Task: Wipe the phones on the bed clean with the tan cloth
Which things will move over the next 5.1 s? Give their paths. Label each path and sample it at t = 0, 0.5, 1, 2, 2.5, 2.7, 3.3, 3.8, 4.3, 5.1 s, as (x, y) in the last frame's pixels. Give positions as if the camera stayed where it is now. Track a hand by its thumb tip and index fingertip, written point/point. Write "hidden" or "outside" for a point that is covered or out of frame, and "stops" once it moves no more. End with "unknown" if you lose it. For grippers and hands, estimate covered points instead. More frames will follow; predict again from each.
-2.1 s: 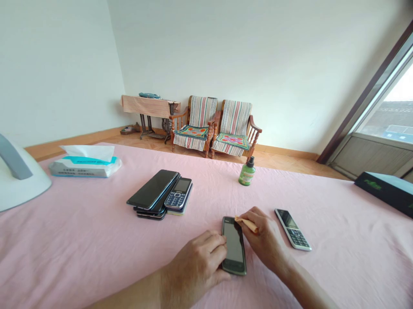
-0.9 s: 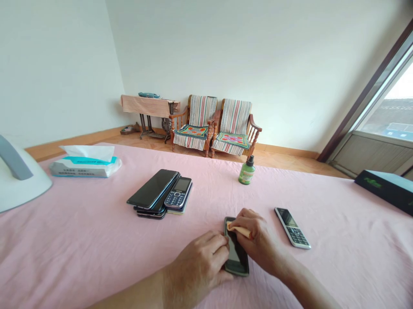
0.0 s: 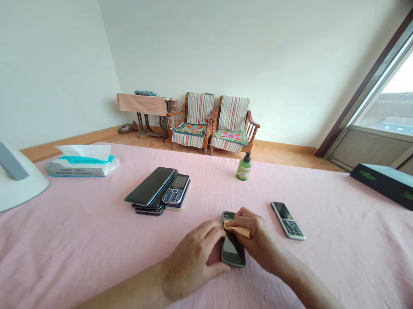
tan cloth: (237, 229) (237, 252) (240, 251) (246, 251) (249, 254) (245, 255) (246, 254) (254, 251) (241, 255) (256, 256)
left hand: (228, 272)/(232, 240) (235, 279)/(230, 221) (236, 278)/(230, 222) (234, 275)/(230, 224) (234, 275)/(229, 224) (235, 274)/(231, 225) (234, 274)/(231, 226) (235, 275)/(229, 224) (234, 275)/(229, 225) (237, 277)/(232, 222)
right hand: (232, 229)/(227, 239) (242, 253)/(229, 267) (247, 254)/(231, 267) (253, 259)/(242, 274) (255, 262)/(240, 276) (254, 262)/(238, 276) (254, 262)/(239, 273) (256, 259)/(243, 272) (251, 262)/(247, 278) (261, 263)/(249, 278)

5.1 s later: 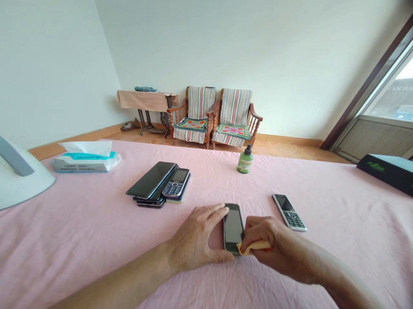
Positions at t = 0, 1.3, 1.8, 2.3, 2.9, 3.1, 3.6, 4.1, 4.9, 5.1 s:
tan cloth: (254, 246) (254, 244) (251, 224) (250, 218) (251, 215) (253, 229) (247, 221) (248, 223) (237, 214) (237, 214)
left hand: (236, 266)/(231, 213) (239, 265)/(230, 216) (237, 264)/(231, 216) (238, 265)/(232, 216) (237, 267)/(232, 216) (238, 269)/(232, 217) (238, 282)/(229, 221) (242, 273)/(233, 213) (239, 276)/(236, 236) (242, 278)/(238, 235)
right hand: (260, 252)/(247, 267) (257, 249)/(242, 260) (252, 230)/(239, 234) (250, 225)/(239, 226) (250, 223)/(238, 223) (251, 228)/(241, 232) (249, 225)/(237, 227) (244, 224)/(242, 233) (234, 212)/(234, 225) (232, 211)/(233, 224)

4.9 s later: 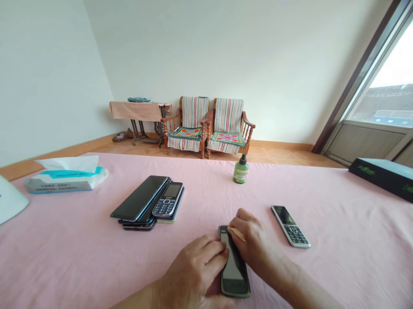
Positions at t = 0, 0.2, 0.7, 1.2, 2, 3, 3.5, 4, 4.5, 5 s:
tan cloth: (236, 233) (236, 232) (236, 233) (241, 232) (235, 235) (238, 234) (240, 234) (248, 231) (248, 231) (254, 229)
left hand: outside/(236, 260) outside/(238, 259) outside/(241, 264) outside/(240, 262) outside/(240, 266) stops
right hand: (233, 230)/(233, 246) (230, 229)/(232, 244) (232, 230)/(233, 244) (234, 231)/(233, 242) (234, 231)/(233, 245) (236, 230)/(234, 243) (238, 232)/(235, 243) (246, 231)/(238, 238) (250, 233)/(240, 241) (253, 228)/(247, 237)

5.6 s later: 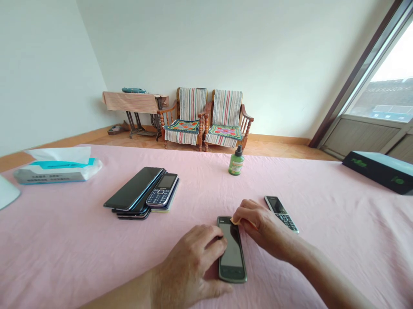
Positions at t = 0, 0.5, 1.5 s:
tan cloth: (235, 221) (236, 231) (236, 234)
right hand: (245, 221)/(236, 228) (248, 232)/(239, 242) (248, 236)/(238, 246)

